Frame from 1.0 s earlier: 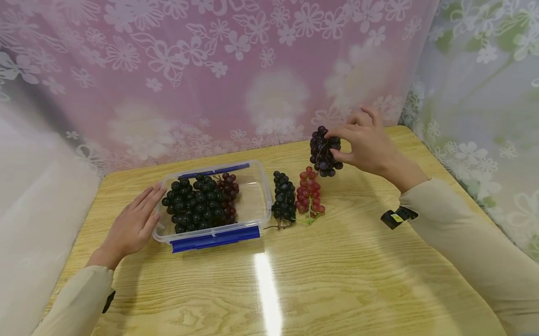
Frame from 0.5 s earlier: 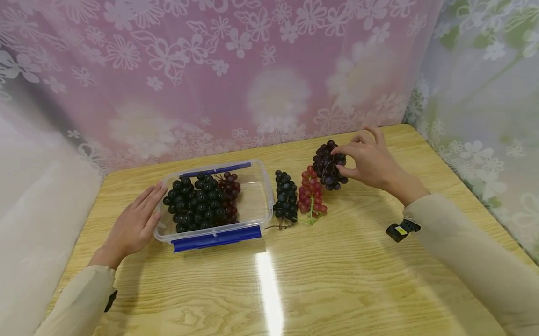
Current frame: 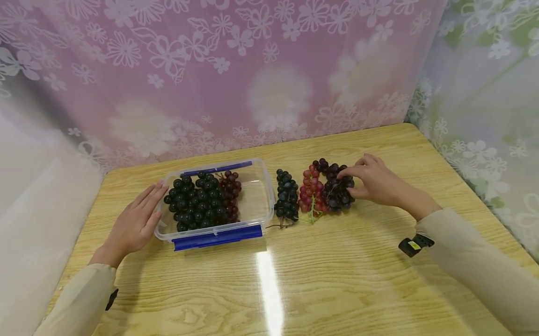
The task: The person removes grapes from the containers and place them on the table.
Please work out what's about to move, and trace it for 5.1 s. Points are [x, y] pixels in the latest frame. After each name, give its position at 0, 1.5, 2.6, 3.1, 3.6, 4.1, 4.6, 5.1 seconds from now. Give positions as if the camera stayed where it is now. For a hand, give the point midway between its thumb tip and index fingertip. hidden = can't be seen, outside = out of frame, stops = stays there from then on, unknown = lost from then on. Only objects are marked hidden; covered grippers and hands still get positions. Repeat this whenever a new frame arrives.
dark purple grape bunch: [337, 187] [336, 194] [318, 183] stops
right hand: [347, 185] [346, 190] [319, 163] [287, 163] [255, 168] [238, 181] [234, 189] [234, 189]

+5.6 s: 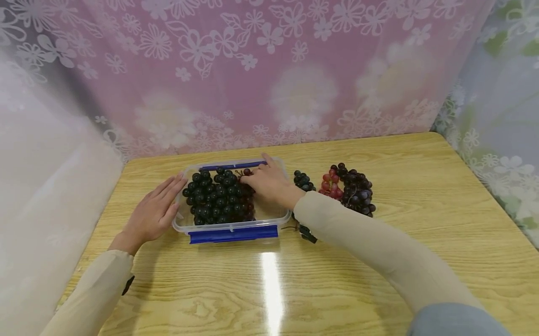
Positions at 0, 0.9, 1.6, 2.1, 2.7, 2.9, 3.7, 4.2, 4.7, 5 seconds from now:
long dark red grape bunch: [248, 198] [251, 189] [257, 185] [260, 174] [291, 153] [312, 146] [408, 159] [408, 190] [397, 187] [395, 187]
right hand: [254, 184] [257, 179] [260, 167] [264, 160] [294, 137] [313, 130] [411, 146] [416, 175] [399, 169] [390, 167]

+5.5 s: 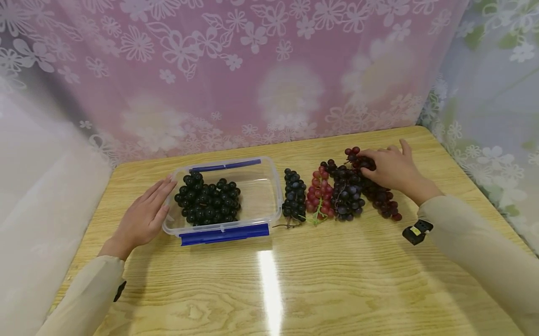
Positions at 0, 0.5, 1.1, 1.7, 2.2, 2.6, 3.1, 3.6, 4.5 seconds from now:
right hand: [367, 162] [369, 161] [372, 161] [376, 160] [372, 157] [359, 159] [331, 161] [294, 167] [239, 188]

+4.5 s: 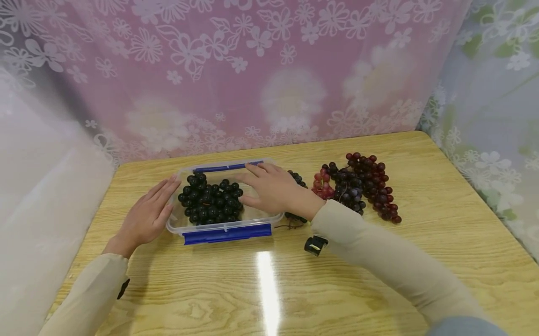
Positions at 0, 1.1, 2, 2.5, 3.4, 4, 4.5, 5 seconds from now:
large greenish-black grape bunch: [211, 201] [211, 201] [209, 200] [209, 200] [215, 201] [228, 193] [248, 176] [271, 150]
right hand: [243, 188] [230, 202] [232, 201] [235, 205] [235, 196] [244, 180] [255, 158] [276, 120]

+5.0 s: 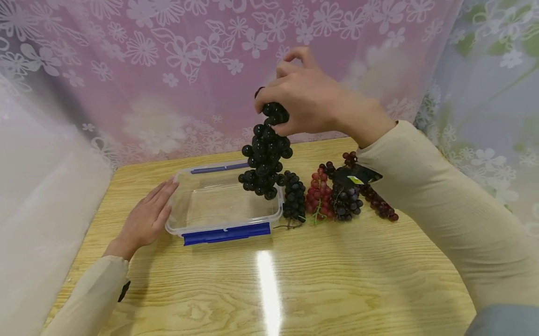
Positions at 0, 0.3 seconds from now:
large greenish-black grape bunch: [267, 151] [298, 128]
right hand: [272, 121] [306, 93]

